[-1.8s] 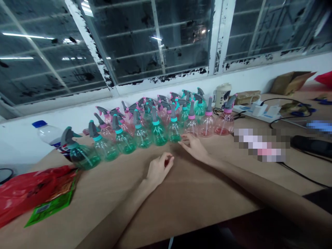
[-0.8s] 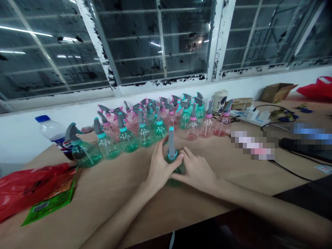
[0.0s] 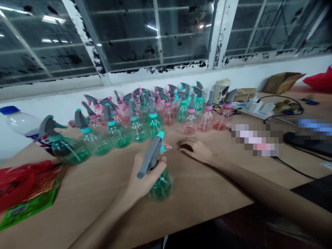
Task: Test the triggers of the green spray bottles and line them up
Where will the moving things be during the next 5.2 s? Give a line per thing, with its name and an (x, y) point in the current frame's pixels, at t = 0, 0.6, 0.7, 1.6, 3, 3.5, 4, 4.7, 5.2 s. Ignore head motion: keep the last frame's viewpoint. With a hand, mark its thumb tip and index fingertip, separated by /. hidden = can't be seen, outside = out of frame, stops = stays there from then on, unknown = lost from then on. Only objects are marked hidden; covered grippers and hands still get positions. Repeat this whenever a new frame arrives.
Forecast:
green spray bottle with grey head: (158, 173) (159, 172) (158, 171) hidden hidden (161, 180) (161, 178) (163, 176) (173, 137)
left hand: (165, 156)/(168, 151) (161, 155)/(163, 149) (163, 153)/(164, 144) unknown
right hand: (182, 150)/(180, 147) (182, 153)/(181, 144) (182, 155)/(180, 141) (183, 156)/(180, 142) (187, 146)/(181, 143) (187, 146)/(181, 143) (187, 145)/(181, 142) (187, 145)/(182, 142) (194, 133)/(191, 136)

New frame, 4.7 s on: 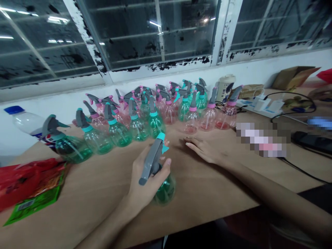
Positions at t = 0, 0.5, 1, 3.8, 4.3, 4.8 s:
green spray bottle with grey head: (161, 177) (172, 136) (174, 122) (173, 118) stops
green spray bottle with grey head: (68, 145) (68, 145) (68, 145) hidden (215, 162) (219, 166)
left hand: (168, 158)/(166, 150) (175, 122)/(174, 122) (177, 104)/(175, 106) unknown
right hand: (188, 144)/(183, 141) (195, 132)/(192, 135) (196, 131)/(193, 136) (179, 167)/(179, 148) (200, 150)/(201, 131) (207, 146)/(198, 135)

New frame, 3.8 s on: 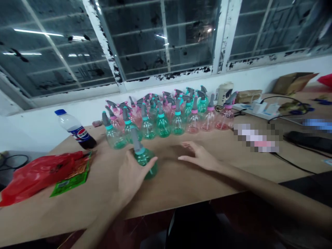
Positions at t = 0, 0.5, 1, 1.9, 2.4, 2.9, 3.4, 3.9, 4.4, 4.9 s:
green spray bottle with grey head: hidden (209, 149) (212, 152) (190, 139) (185, 137) stops
right hand: (182, 156)/(182, 143) (197, 140)/(199, 127) (204, 138)/(197, 130) (187, 134)/(180, 126) (180, 132)/(173, 127) (178, 128)/(180, 133) (177, 130)/(175, 128) (177, 128)/(180, 132) (176, 129)/(175, 130) (177, 129)/(175, 130)

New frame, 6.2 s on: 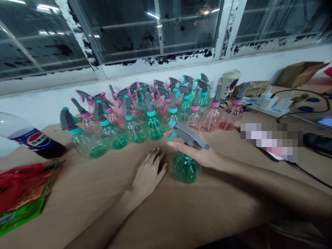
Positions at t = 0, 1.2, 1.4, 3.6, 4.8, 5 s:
green spray bottle with grey head: (187, 158) (190, 157) (189, 150) (185, 178) (67, 164) (65, 160)
left hand: (164, 164)/(164, 153) (164, 164)/(164, 153) (165, 164)/(165, 154) (160, 163)/(167, 162) (65, 177)/(46, 164) (65, 170)/(48, 159)
right hand: (170, 144)/(168, 136) (173, 142)/(177, 142) (175, 135)/(173, 129) (165, 172)/(163, 153) (160, 196)/(161, 168) (163, 192)/(164, 170)

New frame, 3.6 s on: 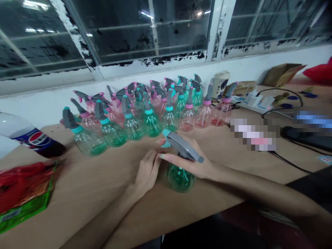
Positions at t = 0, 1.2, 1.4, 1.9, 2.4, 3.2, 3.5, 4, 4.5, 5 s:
green spray bottle with grey head: (181, 167) (70, 161) (68, 157) (61, 154) (55, 153) stops
pale green spray bottle with grey head: (86, 137) (86, 137) (86, 137) (86, 137) (86, 139) (153, 154) (188, 162) (208, 168) (203, 168) (184, 154)
left hand: (159, 156)/(165, 155) (70, 172)/(51, 161) (69, 167)/(52, 157) (58, 159)/(27, 150) (96, 135)/(75, 141) unknown
right hand: (164, 159)/(161, 144) (160, 185)/(160, 161) (162, 181)/(162, 163) (160, 179)/(160, 163) (159, 178)/(161, 161) (159, 182)/(162, 141) (175, 167)/(179, 136) (203, 153)/(206, 157) (189, 153)/(187, 150) (171, 140)/(165, 132)

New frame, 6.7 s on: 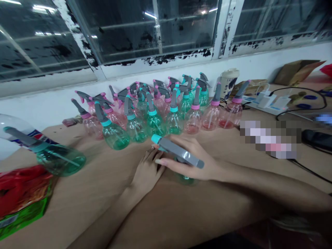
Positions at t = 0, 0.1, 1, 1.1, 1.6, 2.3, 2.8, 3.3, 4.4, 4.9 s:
pale green spray bottle with grey head: (183, 167) (183, 162) (181, 163) (180, 164) (181, 163) (181, 162) (182, 162) (183, 166) (129, 163) (89, 152)
right hand: (160, 165)/(160, 154) (162, 151)/(160, 140) (161, 153)/(158, 144) (161, 154)/(160, 147) (162, 153)/(161, 149) (163, 152)/(163, 148) (164, 149)/(162, 145) (162, 156)/(159, 146) (161, 186)/(156, 150) (160, 182)/(157, 165)

